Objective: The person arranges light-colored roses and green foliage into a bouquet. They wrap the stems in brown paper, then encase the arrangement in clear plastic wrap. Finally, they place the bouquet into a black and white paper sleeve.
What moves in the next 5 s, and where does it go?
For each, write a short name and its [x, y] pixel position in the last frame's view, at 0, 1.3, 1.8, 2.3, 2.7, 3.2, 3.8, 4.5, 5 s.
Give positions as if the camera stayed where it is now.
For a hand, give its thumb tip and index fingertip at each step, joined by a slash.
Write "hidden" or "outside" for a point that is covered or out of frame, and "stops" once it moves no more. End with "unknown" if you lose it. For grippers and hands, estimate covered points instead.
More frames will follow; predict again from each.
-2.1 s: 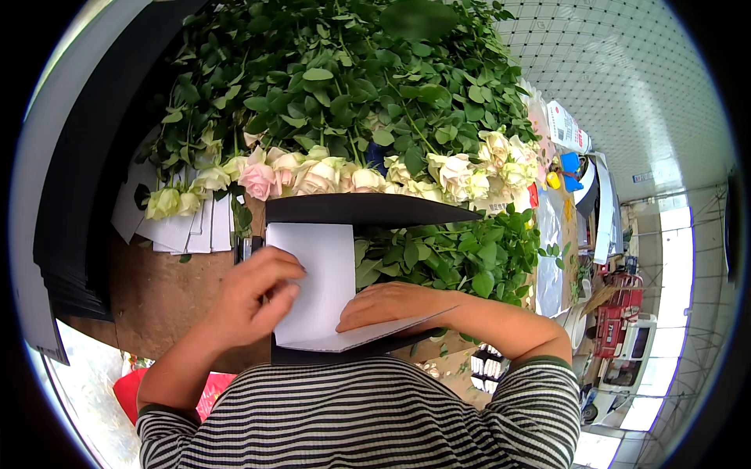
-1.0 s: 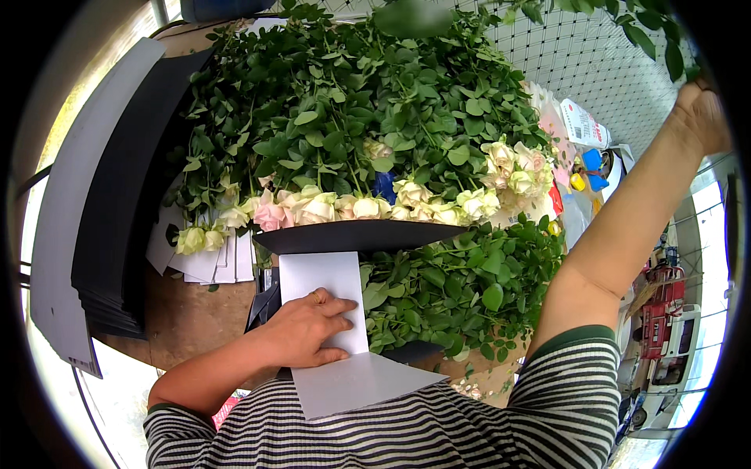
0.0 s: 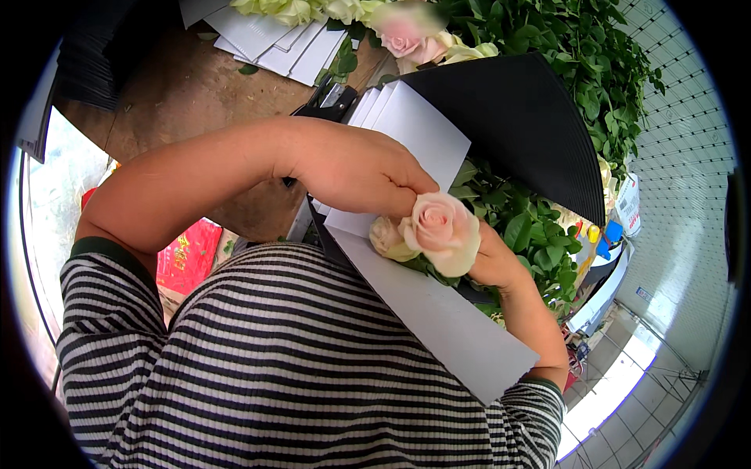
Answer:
pair of pink and cream roses: [440, 234] [412, 231] [400, 229] [393, 227] [392, 226] [401, 230] [406, 230] [400, 227] [395, 228]
pair of pale pink roses: hidden hidden [507, 117] [652, 80] [699, 98] [723, 281] [415, 168] [401, 196] [394, 198]
cream rose with leafy stem: hidden hidden hidden hidden hidden hidden hidden [481, 26] [668, 105]
left hand: [414, 208]/[417, 212] [392, 242]/[436, 186] [383, 258]/[400, 210] [379, 255]/[396, 209] [378, 251]/[396, 206] [376, 248]/[400, 208] [373, 248]/[395, 205] [382, 252]/[420, 175] [380, 253]/[414, 180]
right hand: [437, 246]/[422, 233] [424, 227]/[417, 213] [556, 77]/[543, 54] [612, 46]/[606, 31] [671, 64]/[670, 50] [707, 283]/[725, 260] [444, 191]/[448, 168] [607, 153]/[607, 126] [650, 80]/[653, 68]

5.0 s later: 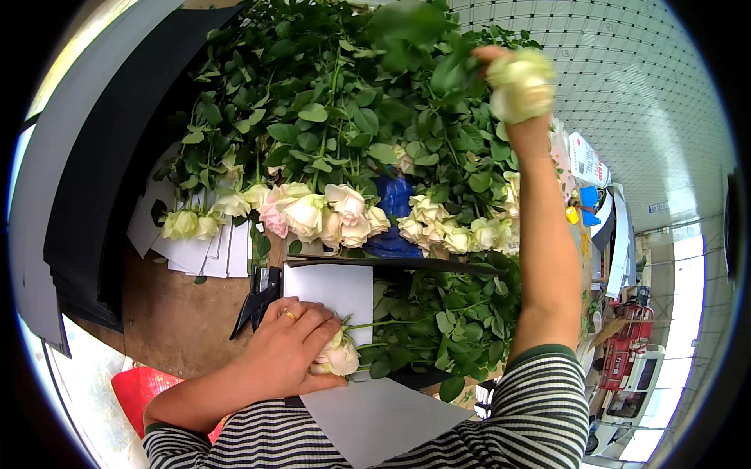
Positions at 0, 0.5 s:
cream rose with leafy stem: [520, 84] [694, 253]

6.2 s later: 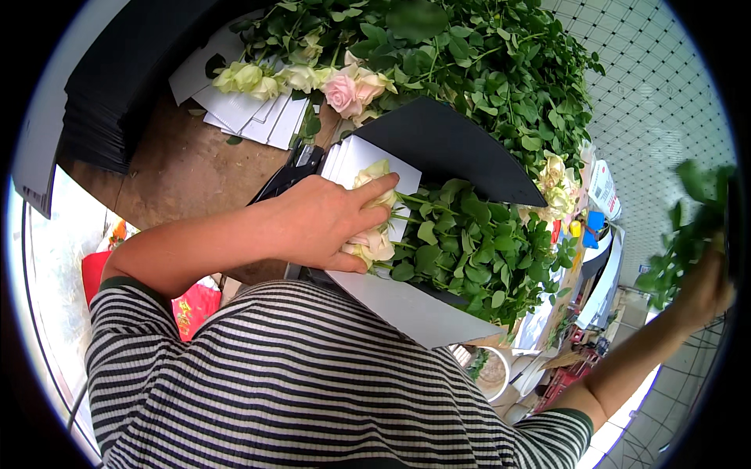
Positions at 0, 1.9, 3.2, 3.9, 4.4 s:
white folded paper divider: [393, 303] [373, 217] [360, 264] [355, 253] [350, 246]
black paper sleeve: [452, 147] [452, 147] [395, 197] [396, 195] [398, 203]
left hand: [355, 264]/[374, 213] [363, 198]/[379, 169] [327, 237]/[321, 218] [367, 218]/[345, 223] [351, 217]/[333, 214]
right hand: [660, 224]/[668, 197] [424, 183]/[417, 201] [402, 241]/[400, 236] [395, 245]/[397, 240] [394, 273]/[409, 270]

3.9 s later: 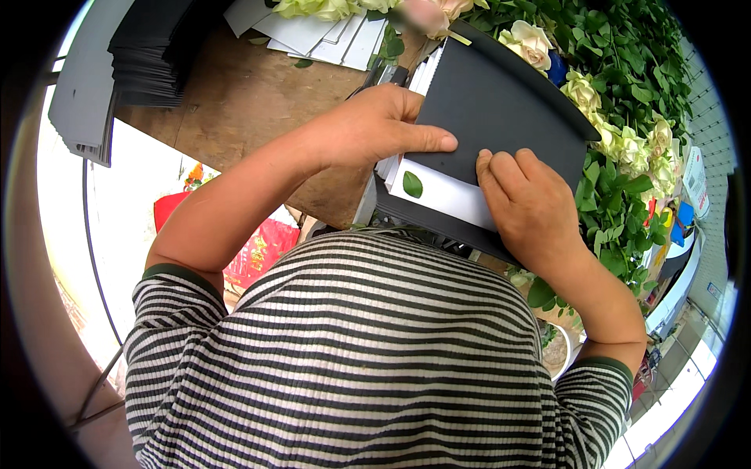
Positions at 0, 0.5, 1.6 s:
white folded paper divider: [440, 191] [435, 183] [436, 220]
left hand: [457, 145]/[429, 151] [438, 145]/[416, 141] [424, 156]/[409, 150]
right hand: [488, 185]/[491, 178] [484, 219]/[502, 218] [487, 230]/[507, 203]

